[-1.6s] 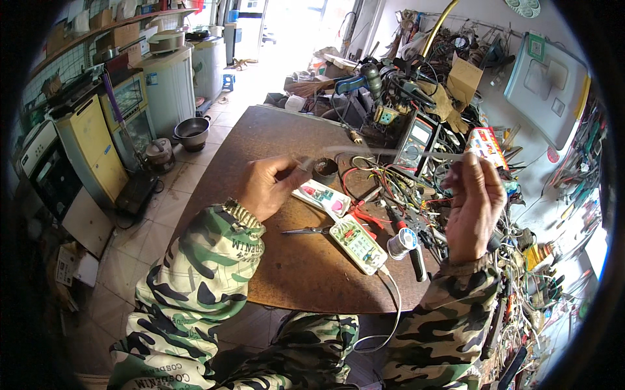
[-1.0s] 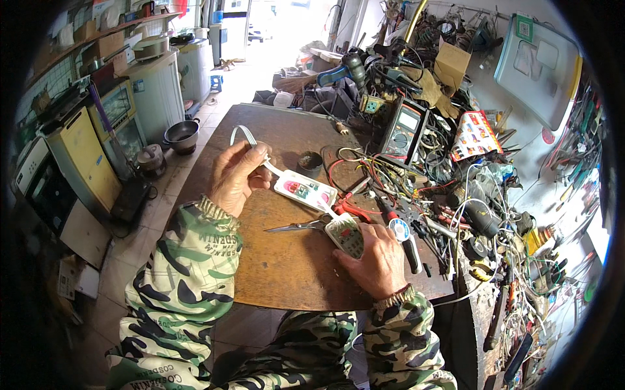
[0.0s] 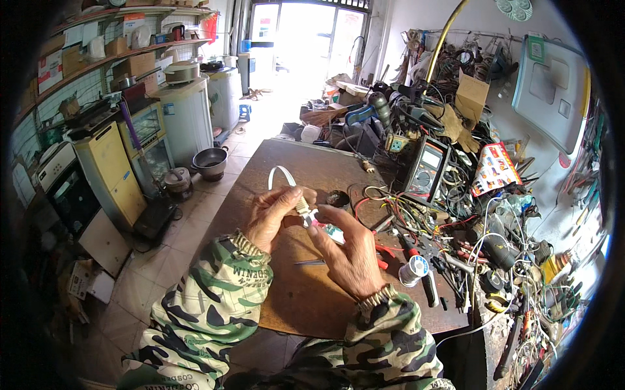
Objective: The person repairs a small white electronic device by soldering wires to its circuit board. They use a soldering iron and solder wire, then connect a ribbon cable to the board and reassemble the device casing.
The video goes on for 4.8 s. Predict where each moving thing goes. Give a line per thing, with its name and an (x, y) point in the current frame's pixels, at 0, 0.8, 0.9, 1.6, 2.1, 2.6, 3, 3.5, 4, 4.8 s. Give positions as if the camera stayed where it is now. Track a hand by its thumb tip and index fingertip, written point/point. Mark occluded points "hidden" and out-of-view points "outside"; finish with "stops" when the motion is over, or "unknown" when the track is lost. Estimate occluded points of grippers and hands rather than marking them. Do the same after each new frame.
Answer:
white device casing with circuit board: hidden hidden hidden (347, 289) (347, 289) (347, 288) (361, 277) (366, 298) (353, 319) (352, 320)
white flat ribbon cable: (285, 173) (267, 188) (261, 179) (254, 163) (271, 186) (291, 203) (296, 196) (288, 209) (271, 228) (278, 230)
left hand: (296, 188)/(311, 195) (296, 195)/(300, 189) (286, 188)/(290, 182) (260, 165)/(262, 167) (276, 185)/(273, 199) (314, 258)/(321, 247) (320, 254)/(332, 242) (328, 288)/(338, 275) (311, 318)/(318, 305) (311, 315)/(317, 304)
right hand: (310, 233)/(322, 210) (304, 212)/(310, 198) (304, 214)/(310, 204) (325, 260)/(327, 258) (344, 288)/(356, 262) (346, 305)/(361, 277) (356, 298)/(378, 273) (361, 317)/(383, 289) (355, 338)/(363, 309) (353, 337)/(361, 311)

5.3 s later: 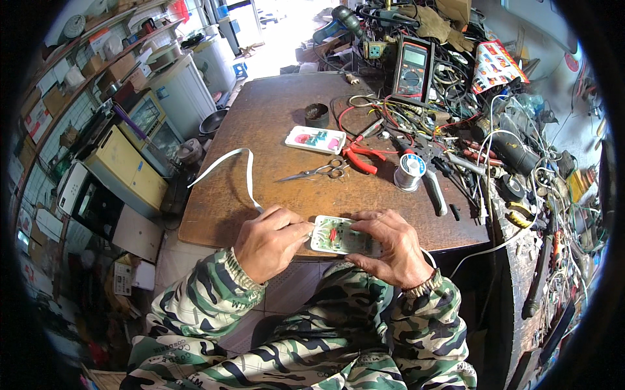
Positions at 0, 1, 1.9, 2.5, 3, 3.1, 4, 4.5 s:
left hand: (302, 238)/(309, 227) (309, 248)/(316, 228) (318, 251)/(319, 226) (318, 251)/(318, 227) (318, 250)/(316, 225) (318, 249)/(316, 222) (315, 235)/(319, 221) (313, 236)/(316, 221)
right hand: (352, 260)/(354, 227) (356, 258)/(356, 234) (338, 254)/(335, 228) (338, 253)/(336, 230) (337, 253)/(335, 229) (337, 252)/(335, 227) (336, 253)/(336, 229) (358, 256)/(385, 218)

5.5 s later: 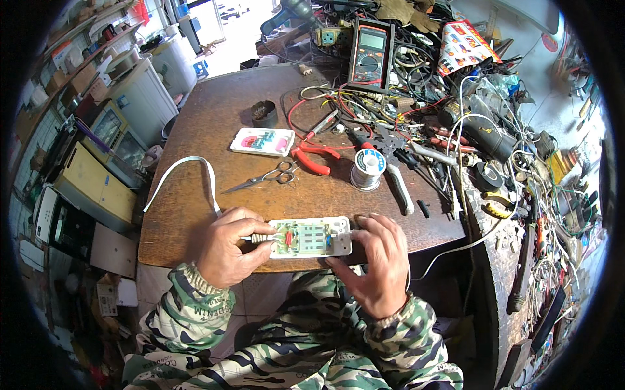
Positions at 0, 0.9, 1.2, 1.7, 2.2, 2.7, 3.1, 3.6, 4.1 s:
left hand: (269, 246)/(269, 231) (275, 248)/(275, 233) (276, 247)/(275, 232) (279, 247)/(277, 233) (278, 247)/(277, 232) (281, 246)/(278, 231) (283, 249)/(279, 234) (286, 251)/(281, 235) (273, 250)/(281, 230)
right hand: (337, 258)/(357, 232) (325, 263)/(341, 251) (342, 248)/(346, 238) (343, 241)/(343, 233) (333, 234)/(344, 231) (337, 231)/(347, 231) (341, 230)/(349, 226) (319, 276)/(323, 254) (292, 277)/(301, 244)

